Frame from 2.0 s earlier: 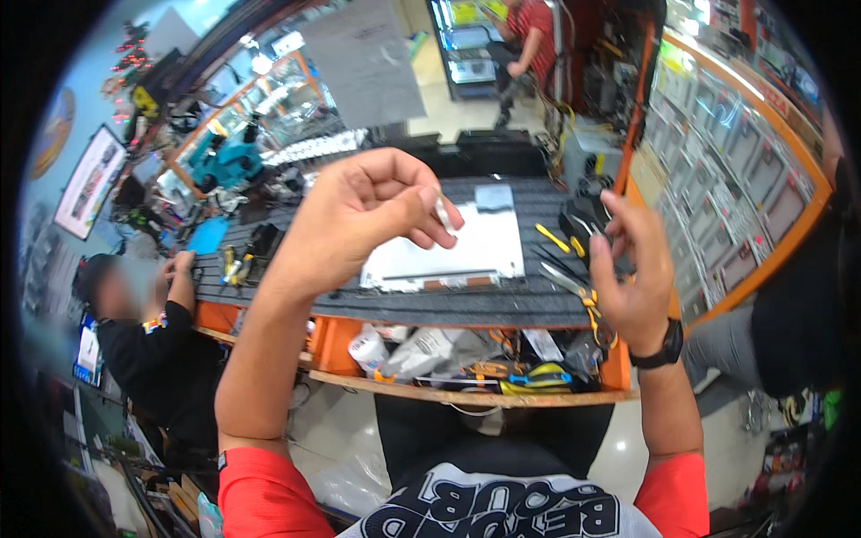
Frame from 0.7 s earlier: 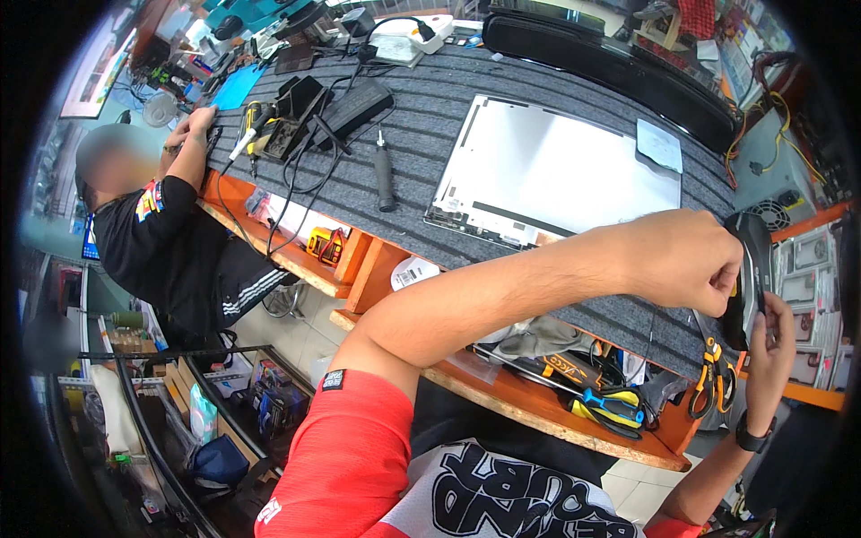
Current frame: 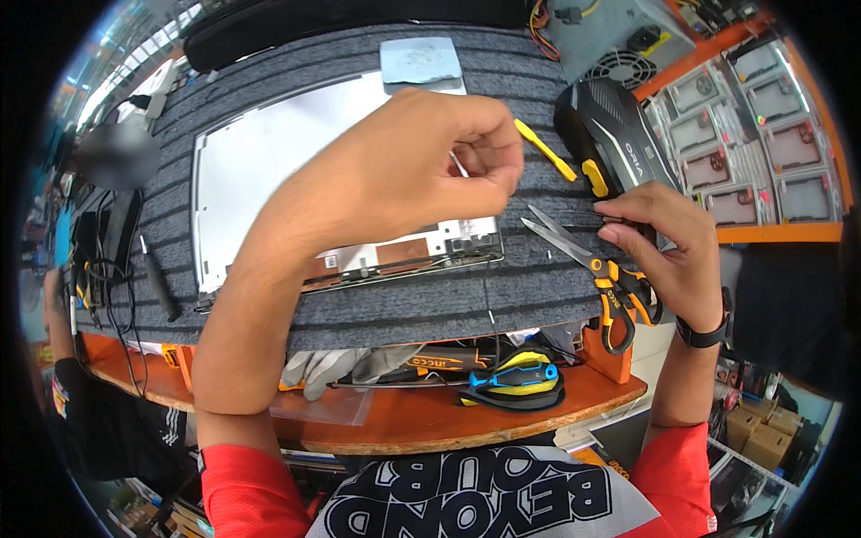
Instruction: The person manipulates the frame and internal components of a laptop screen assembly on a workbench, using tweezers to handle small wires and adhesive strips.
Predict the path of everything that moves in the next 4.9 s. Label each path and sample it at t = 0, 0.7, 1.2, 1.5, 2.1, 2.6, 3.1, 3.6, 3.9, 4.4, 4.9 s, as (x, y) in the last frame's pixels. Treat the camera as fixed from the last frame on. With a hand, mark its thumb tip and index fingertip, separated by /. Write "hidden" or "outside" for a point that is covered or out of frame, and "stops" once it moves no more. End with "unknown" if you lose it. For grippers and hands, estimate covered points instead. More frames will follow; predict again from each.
black tweezers: (622, 222) (580, 214) (576, 215) (571, 215) (571, 225) (522, 232) stops
white adhesive strip: (460, 165) (499, 188) (502, 192) (503, 194) (493, 213) (492, 224) stops
left hand: (502, 186)/(497, 175) (499, 167)/(496, 171) (494, 173)/(499, 179) (499, 176)/(500, 182) (477, 196)/(467, 192) (483, 209)/(473, 202) (481, 209)/(472, 198) (475, 214)/(471, 201) (471, 219)/(474, 204) (472, 218)/(474, 202) (480, 204)/(474, 186)
right hand: (608, 232)/(607, 207) (566, 221)/(565, 199) (561, 223)/(561, 203) (556, 221)/(557, 204) (550, 231)/(555, 219) (552, 234)/(554, 223) (553, 232)/(557, 221) (557, 236)/(557, 227) (560, 245)/(553, 233) (562, 247)/(554, 231) (562, 252)/(552, 232)

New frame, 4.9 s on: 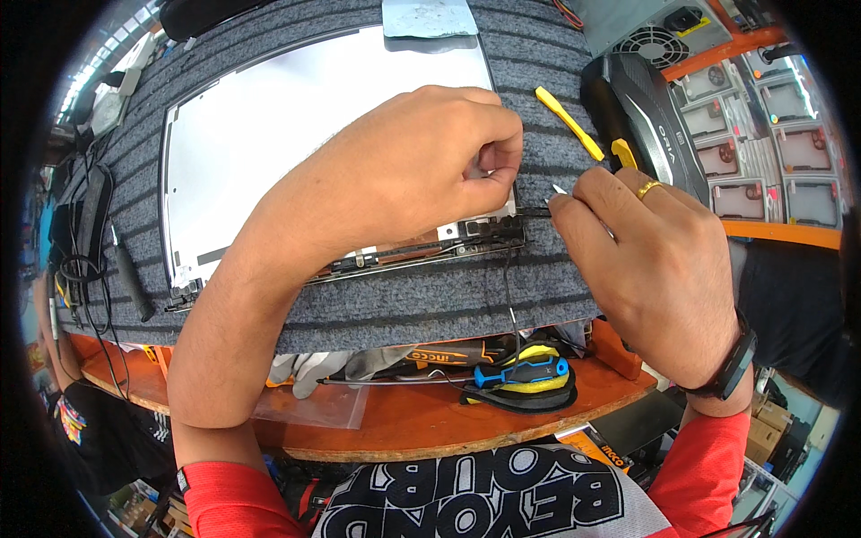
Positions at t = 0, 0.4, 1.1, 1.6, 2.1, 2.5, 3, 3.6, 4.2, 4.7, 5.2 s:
black tweezers: (535, 211) (537, 214) (545, 224) (546, 223) (544, 225) (545, 227) (550, 229) (644, 186) (607, 187) stops
right hand: (590, 239)/(581, 215) (589, 249)/(575, 218) (578, 244)/(573, 220) (577, 247)/(573, 226) (581, 252)/(576, 230) (589, 253)/(576, 228) (582, 248)/(577, 225) (661, 180)/(664, 159) (615, 187)/(621, 159) stops

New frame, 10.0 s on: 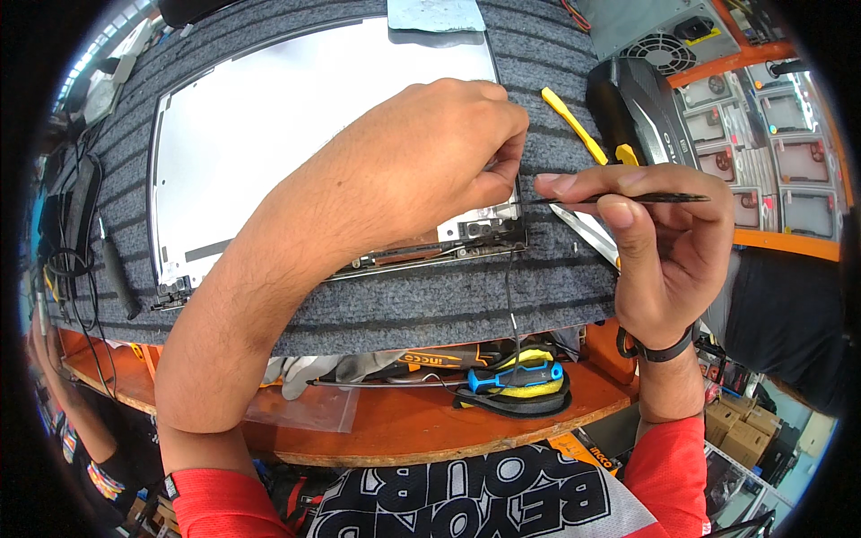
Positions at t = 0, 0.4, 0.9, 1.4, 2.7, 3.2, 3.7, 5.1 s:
black tweezers: (615, 199) (614, 199) (610, 196) (624, 189) (608, 188) (617, 192) (673, 181) (565, 230)
left hand: (493, 173)/(489, 151) (492, 175)/(489, 149) (489, 172)/(485, 146) (490, 166)/(486, 144) (490, 165)/(488, 141) (489, 161)/(487, 140) (491, 157)/(487, 137) (496, 154)/(488, 138)
right hand: (616, 203)/(631, 176) (617, 205)/(631, 174) (615, 202)/(629, 175) (630, 192)/(641, 165) (608, 192)/(620, 165) (625, 200)/(639, 167) (676, 177)/(670, 146) (565, 236)/(529, 199)

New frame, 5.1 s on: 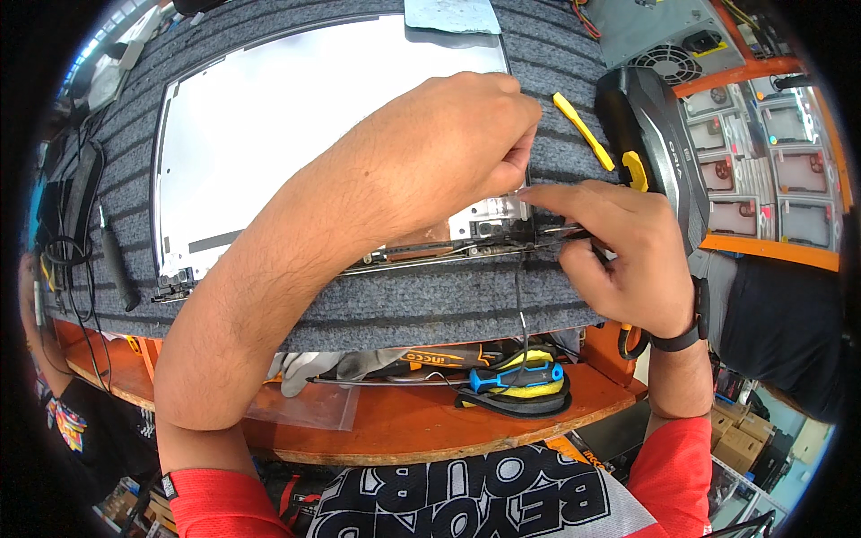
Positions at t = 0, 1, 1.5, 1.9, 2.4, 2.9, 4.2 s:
black tweezers: (572, 233) (573, 234) (571, 230) (565, 227) (567, 224) (562, 222) (700, 174)
right hand: (571, 239)/(538, 201) (572, 238)/(542, 199) (572, 234)/(543, 199) (568, 231)/(537, 194) (582, 229)/(538, 181) (568, 226)/(537, 185) (641, 198)/(613, 151)

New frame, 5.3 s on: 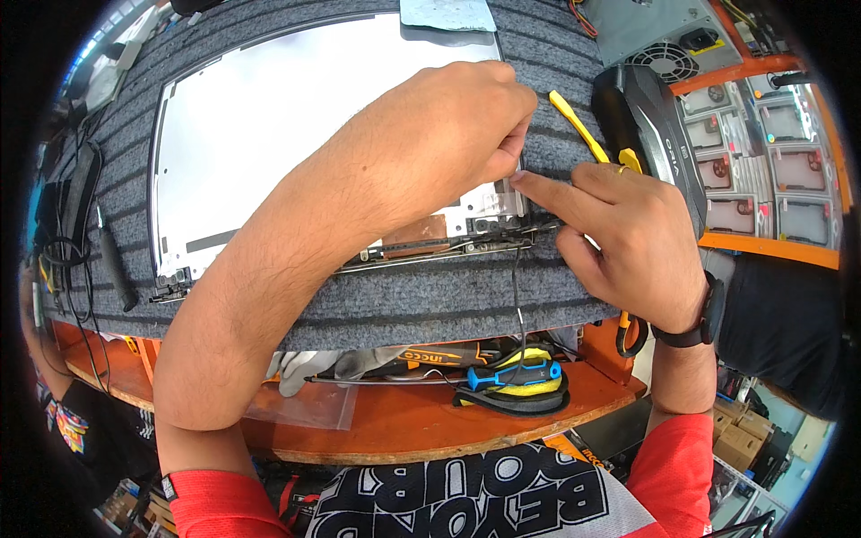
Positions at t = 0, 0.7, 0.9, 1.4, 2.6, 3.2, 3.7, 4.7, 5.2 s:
black tweezers: (549, 223) (709, 165) (725, 172) (694, 169) (617, 172) stops
right hand: (568, 226)/(535, 186) (686, 161)/(627, 127) (756, 175)/(687, 135) (689, 141)/(637, 140) (582, 174)/(584, 159) (588, 176)/(588, 153) (579, 178)/(582, 164) (574, 177)/(576, 160) (573, 174)/(575, 160)

